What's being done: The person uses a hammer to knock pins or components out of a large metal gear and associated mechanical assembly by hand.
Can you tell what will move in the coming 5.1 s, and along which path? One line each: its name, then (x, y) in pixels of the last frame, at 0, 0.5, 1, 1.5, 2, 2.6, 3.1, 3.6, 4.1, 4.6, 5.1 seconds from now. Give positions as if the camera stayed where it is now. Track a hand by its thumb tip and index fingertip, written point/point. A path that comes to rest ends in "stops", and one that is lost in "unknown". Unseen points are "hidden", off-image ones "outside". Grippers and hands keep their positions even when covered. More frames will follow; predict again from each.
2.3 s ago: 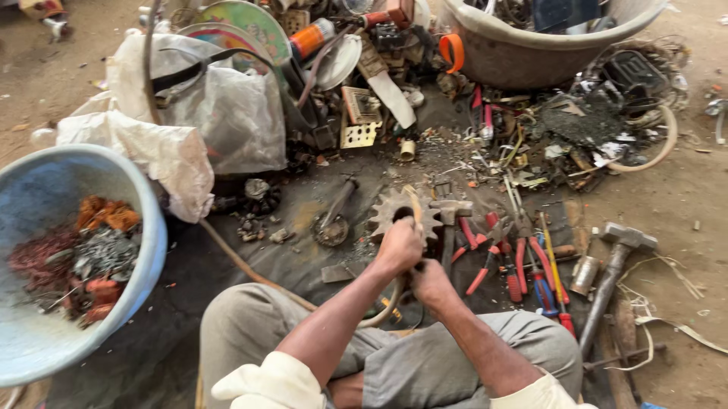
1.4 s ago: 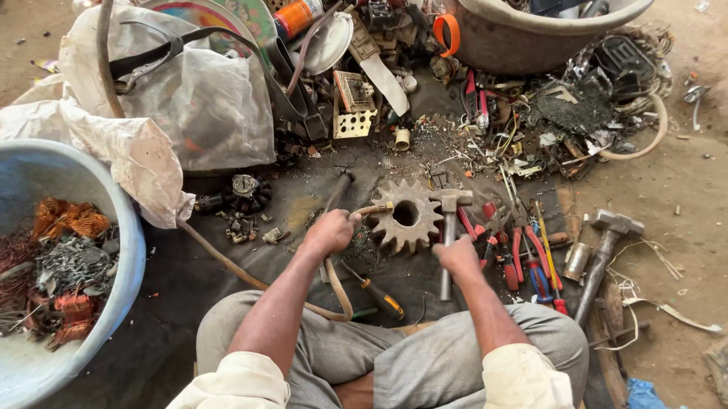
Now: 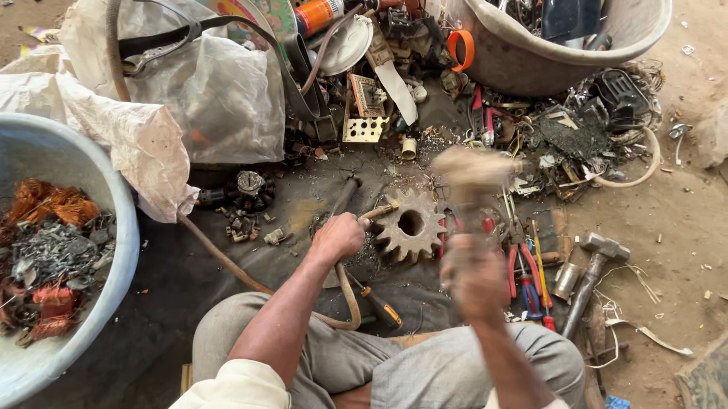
small metal-handled hammer: (471, 210) (431, 219) (425, 221) (443, 238) (617, 287) (450, 234) (476, 242) stops
left hand: (368, 222)/(357, 231) (367, 225)/(358, 238) (368, 227)/(357, 231) (368, 213)/(368, 222) (369, 212)/(357, 235) (369, 205)/(357, 221) (368, 205)/(357, 223) (372, 209)/(365, 224) (383, 223)/(378, 228) (415, 260)/(410, 256) (383, 211)/(377, 221)
right hand: (460, 240)/(449, 248) (425, 240)/(424, 254) (418, 235)/(426, 246) (442, 255)/(434, 273) (511, 248)/(498, 242) (447, 248)/(441, 265) (457, 238)/(473, 229) (393, 212)/(382, 204) (409, 227)/(399, 224) (434, 241)/(425, 246) (418, 321)/(422, 311)

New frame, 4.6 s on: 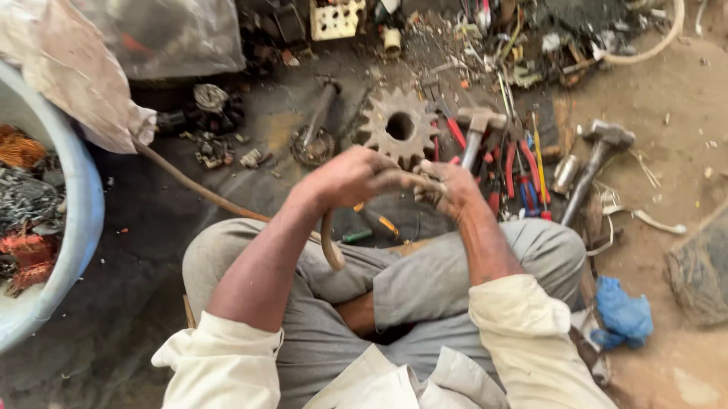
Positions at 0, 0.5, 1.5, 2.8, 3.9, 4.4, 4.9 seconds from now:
tan rubber hose: (165, 167) (169, 165) (170, 165) (150, 170) (120, 136) (116, 249) (168, 46)
left hand: (403, 182)/(399, 180) (368, 131)/(363, 144) (342, 118)/(338, 143) (367, 127)/(369, 127) outside (314, 295)/(342, 273) (255, 86)/(262, 72)
right hand: (428, 165)/(419, 171) (414, 248)/(418, 238) (393, 132)/(396, 130) (351, 184)/(362, 145) (385, 175)/(380, 168) (473, 143)/(468, 130) (419, 166)/(421, 149)

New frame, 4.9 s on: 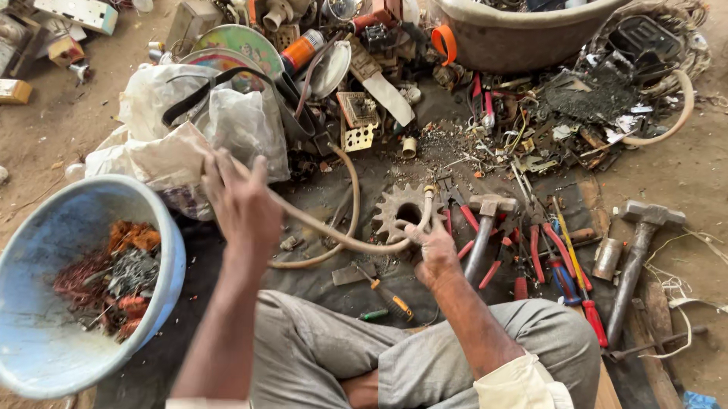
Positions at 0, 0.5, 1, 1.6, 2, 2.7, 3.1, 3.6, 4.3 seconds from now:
tan rubber hose: (210, 159) (199, 181) (200, 175) (194, 174) (195, 172) (202, 176) (199, 184) (193, 175) (178, 189)
small metal-handled hammer: (482, 233) (482, 233) (486, 226) (434, 212) (429, 202) (486, 171) (429, 232) (436, 221) (423, 220)
small brass hose fitting: (429, 190) (388, 199) (391, 209) (388, 205) (391, 204) (393, 205) (390, 217) (398, 213) (394, 208)
left hand: (259, 177)/(264, 168) (376, 235)/(371, 235) (367, 227)/(364, 234) (365, 226)/(359, 232) (366, 227)/(361, 230) (363, 234)/(363, 232) (365, 235)/(366, 232) (378, 234)/(378, 236) (385, 213)/(379, 235)
right hand: (408, 228)/(413, 214) (365, 257)/(368, 251) (471, 233)/(483, 230) (426, 230)/(440, 233) (426, 229)/(428, 230) (454, 231)/(452, 240) (434, 237)/(441, 257) (438, 231)/(436, 253) (420, 239)/(429, 260)

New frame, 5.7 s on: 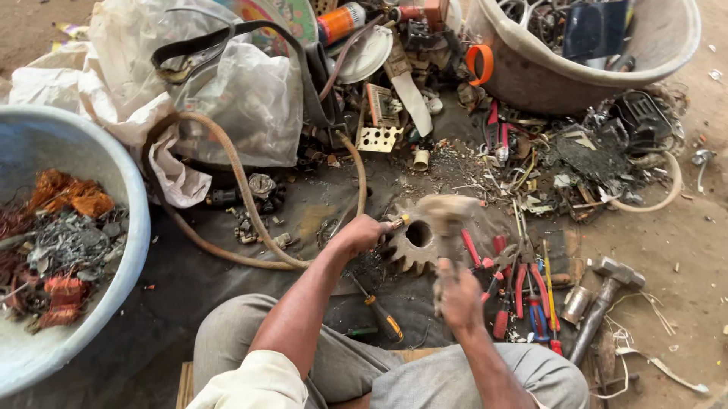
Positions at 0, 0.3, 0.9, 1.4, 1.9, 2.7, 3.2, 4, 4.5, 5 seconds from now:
tan rubber hose: (148, 148) (148, 148) (151, 145) (146, 136) (152, 123) (157, 138) (149, 141) (173, 137) (182, 137) (160, 156)
small brass hose fitting: (402, 220) (401, 221) (402, 227) (413, 260) (414, 270) (431, 267) hidden hidden hidden hidden
left hand: (385, 231)/(392, 234) (395, 226)/(379, 245) (393, 232)/(378, 245) (399, 266)/(383, 269) (384, 279)/(379, 279) (368, 285)/(370, 282) (376, 276)/(377, 275) (375, 283)/(377, 278) (387, 287)/(389, 281) (413, 297)/(419, 286)
right hand: (441, 260)/(439, 277) (439, 260)/(437, 276) (441, 251)/(438, 269) (424, 243)/(409, 249) (425, 255)/(421, 263) (429, 261)/(424, 263) (391, 197)/(392, 196) (354, 227)/(337, 223) (318, 178)/(336, 152) (310, 224)/(326, 211)

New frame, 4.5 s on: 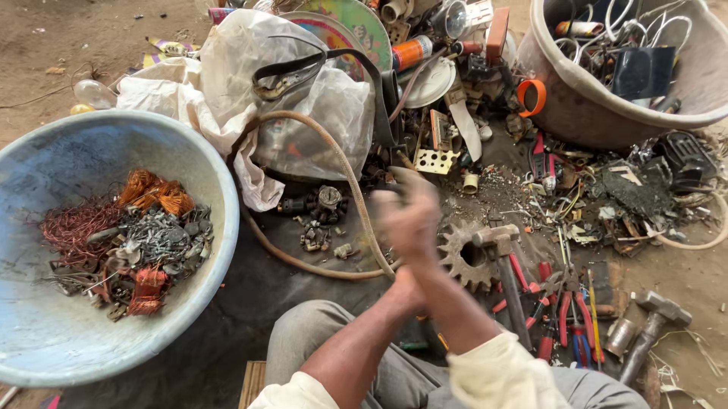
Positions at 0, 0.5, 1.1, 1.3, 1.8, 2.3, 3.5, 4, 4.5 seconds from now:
tan rubber hose: (235, 148) (230, 165) (609, 115) outside outside stops
black belt with metal buckle: (366, 62) (366, 62) (366, 62) (366, 62) (366, 62) (366, 62) (401, 153) (369, 182) (338, 169)
left hand: (430, 302)/(431, 297) (452, 314)/(459, 304) (479, 360)/(471, 349) (474, 351)/(464, 339) (438, 274)/(436, 268) (340, 166)/(323, 162) (467, 299)/(469, 284) (476, 307)/(457, 293) (434, 249)/(426, 250)
right hand: (384, 195)/(399, 171) (367, 237)/(379, 225) outside (622, 266)/(619, 255) (454, 310)/(458, 281) (414, 321)/(414, 298) (482, 281)/(457, 258) (474, 292)/(467, 288) (465, 261)/(470, 247)

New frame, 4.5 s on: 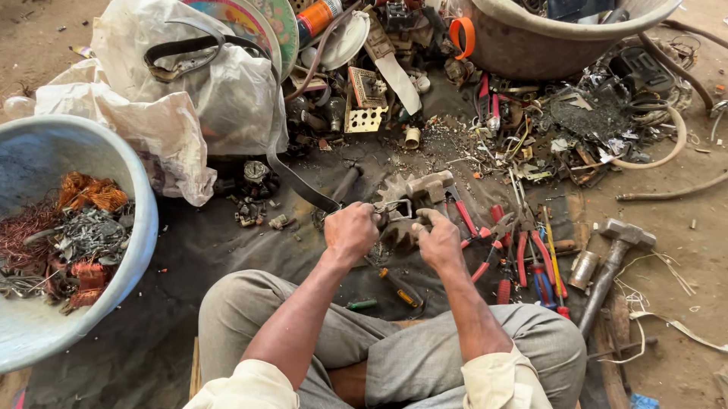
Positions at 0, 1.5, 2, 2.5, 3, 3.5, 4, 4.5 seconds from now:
small metal-handled hammer: (438, 202) (441, 193) (418, 200) (412, 202) (419, 209) (413, 211) stops
black belt with metal buckle: (273, 148) (273, 144) (273, 146) (273, 148) (270, 153) (280, 161) stops
left hand: (378, 214)/(372, 217) (374, 201)/(372, 207) (369, 195)/(366, 201) (371, 196)/(373, 201) (370, 203)/(372, 206) (379, 210)/(376, 211) stops
right hand: (414, 223)/(419, 208) (434, 230)/(449, 214) (414, 229)/(431, 211) (414, 228)/(429, 205) (416, 236)/(433, 221) (421, 240)/(432, 221) (422, 239)/(434, 218) (412, 235)/(428, 217)

